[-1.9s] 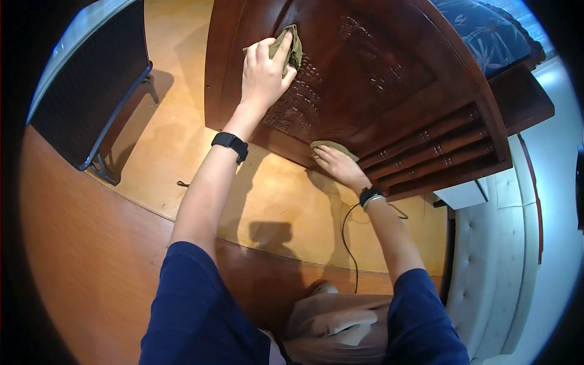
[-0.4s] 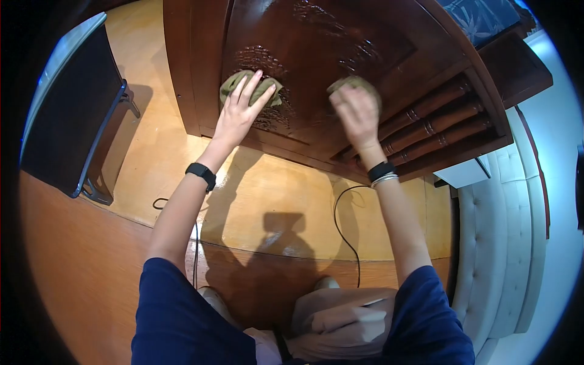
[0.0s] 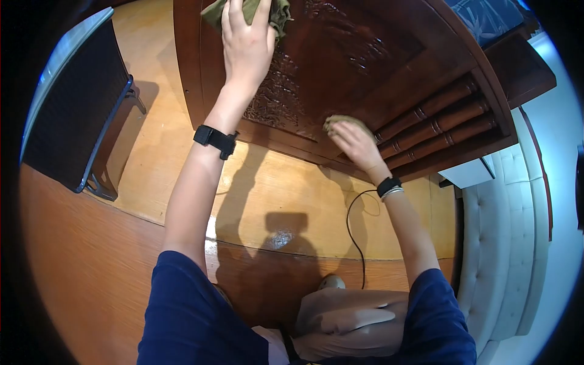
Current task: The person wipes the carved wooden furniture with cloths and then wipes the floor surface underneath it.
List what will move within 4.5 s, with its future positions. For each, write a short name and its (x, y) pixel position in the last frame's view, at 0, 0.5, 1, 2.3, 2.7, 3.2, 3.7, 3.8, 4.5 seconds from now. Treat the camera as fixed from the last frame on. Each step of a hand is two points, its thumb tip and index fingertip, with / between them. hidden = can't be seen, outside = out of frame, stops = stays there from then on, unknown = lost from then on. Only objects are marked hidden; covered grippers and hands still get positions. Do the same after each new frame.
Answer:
olive green cloth: (250, 13) (239, 49) (240, 49) (238, 56) (277, 87) (250, 107) (260, 24) (266, 29) (248, 84)
olive green cloth: (345, 127) (409, 83) (348, 142) (442, 51) (330, 73) (318, 144) (333, 52) (330, 51) (425, 226)
left hand: (267, 25)/outside (253, 66)/(260, 36) (252, 67)/(255, 37) (254, 71)/(256, 40) (290, 109)/(303, 93) (251, 122)/(269, 107) (258, 28)/(256, 7) (262, 44)/(265, 25) (245, 94)/(245, 77)
right hand: (342, 143)/(334, 133) (402, 94)/(402, 75) (344, 156)/(334, 144) (444, 65)/(467, 46) (314, 80)/(305, 62) (310, 159)/(299, 146) (331, 63)/(321, 37) (321, 62)/(311, 39) (387, 297)/(356, 311)

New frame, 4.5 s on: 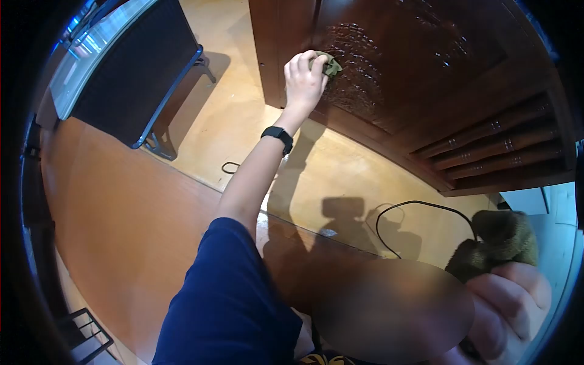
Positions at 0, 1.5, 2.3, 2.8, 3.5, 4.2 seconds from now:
olive green cloth: (327, 65) outside (333, 13) outside outside outside
left hand: (323, 75)/(324, 57) outside (345, 27)/outside outside outside outside

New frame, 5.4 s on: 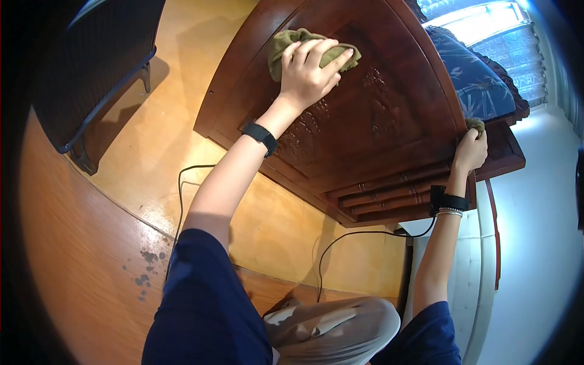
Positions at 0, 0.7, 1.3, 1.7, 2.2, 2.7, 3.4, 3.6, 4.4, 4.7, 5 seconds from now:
olive green cloth: (308, 53) (299, 57) (288, 55) (277, 40) (231, 45) (267, 48) (267, 63) (256, 74) (272, 52) (278, 69) (252, 100)
left hand: (335, 70)/(351, 52) (324, 63)/(336, 40) (311, 62)/(326, 41) (305, 37)/(307, 7) (234, 33)/(225, 25) (304, 42)/(299, 15) (293, 69)/(300, 49) (279, 82)/(289, 64) (304, 55)/(304, 28) (302, 80)/(316, 60) (271, 114)/(282, 94)

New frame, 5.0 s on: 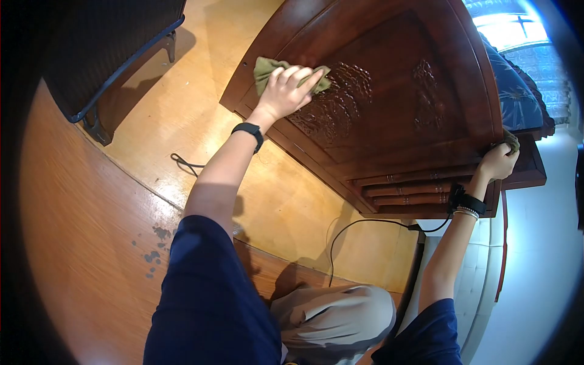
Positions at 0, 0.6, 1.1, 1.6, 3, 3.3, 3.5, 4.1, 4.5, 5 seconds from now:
olive green cloth: (288, 77) (343, 66) (377, 80) (348, 57) hidden (302, 107) (294, 113) (304, 104) (351, 80) (318, 97)
olive green cloth: (511, 141) (512, 142) (510, 140) (510, 142) hidden hidden (386, 120) (365, 130) (394, 131) (356, 134)
left hand: (307, 93)/(322, 74) (373, 80)/(381, 56) (390, 104)/(417, 93) (368, 77)/(387, 60) unknown

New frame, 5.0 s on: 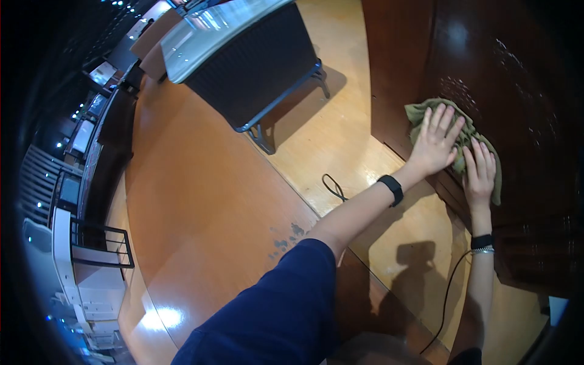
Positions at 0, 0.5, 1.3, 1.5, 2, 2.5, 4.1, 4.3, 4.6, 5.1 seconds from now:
olive green cloth: (439, 122) (415, 132) (387, 87) (393, 120) (385, 138) (409, 99) (454, 140) (480, 149) (466, 127) (445, 97)
olive green cloth: (480, 162) (456, 185) (448, 216) (447, 217) (447, 217) (445, 219) stops
left hand: (455, 149)/(461, 118) (428, 156)/(429, 130) (397, 82)/(384, 62) (408, 126)/(391, 106) (376, 119)/(369, 120) (410, 68)/(424, 52) (418, 86)/(439, 106) (447, 113)/(455, 103) (433, 41)/(461, 40) (462, 123)/(461, 83)
right hand: (473, 162)/(468, 146) (445, 186)/(443, 172) (437, 216)/(437, 206) (437, 216)/(437, 205) (437, 216)/(437, 206) (434, 214)/(435, 205) (434, 217)/(435, 207) stops

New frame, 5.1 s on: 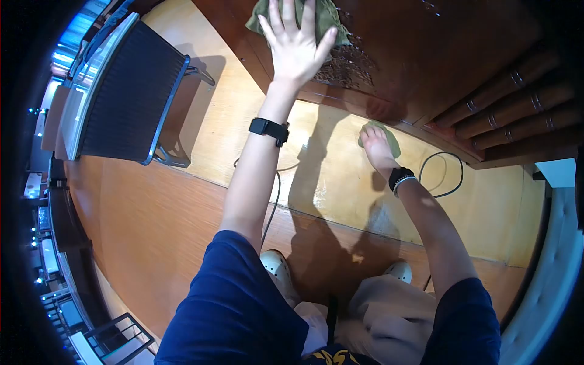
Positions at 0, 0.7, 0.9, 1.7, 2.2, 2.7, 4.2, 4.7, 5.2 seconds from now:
olive green cloth: (297, 16) (299, 50) (300, 52) (308, 78) (337, 102) (386, 119) (355, 103) (340, 122) (297, 102)
olive green cloth: (380, 139) (376, 144) (376, 144) (377, 145) (378, 145) (376, 146) (378, 146) (367, 145) (372, 137)
left hand: (332, 31)/outside (321, 69)/(306, 36) (321, 74)/(308, 41) (315, 96)/(310, 68) (340, 105)/(312, 87) (386, 109)/(392, 103) (345, 81)/(356, 83) (333, 107)/(336, 105) (283, 90)/(282, 87)
right hand: (365, 141)/(363, 133) (371, 149)/(365, 142) (369, 148)/(365, 143) (365, 144)/(364, 141) (364, 144)/(364, 141) (362, 133)/(365, 125) (364, 144)/(364, 139) (366, 144)/(363, 136) (373, 130)/(377, 127)

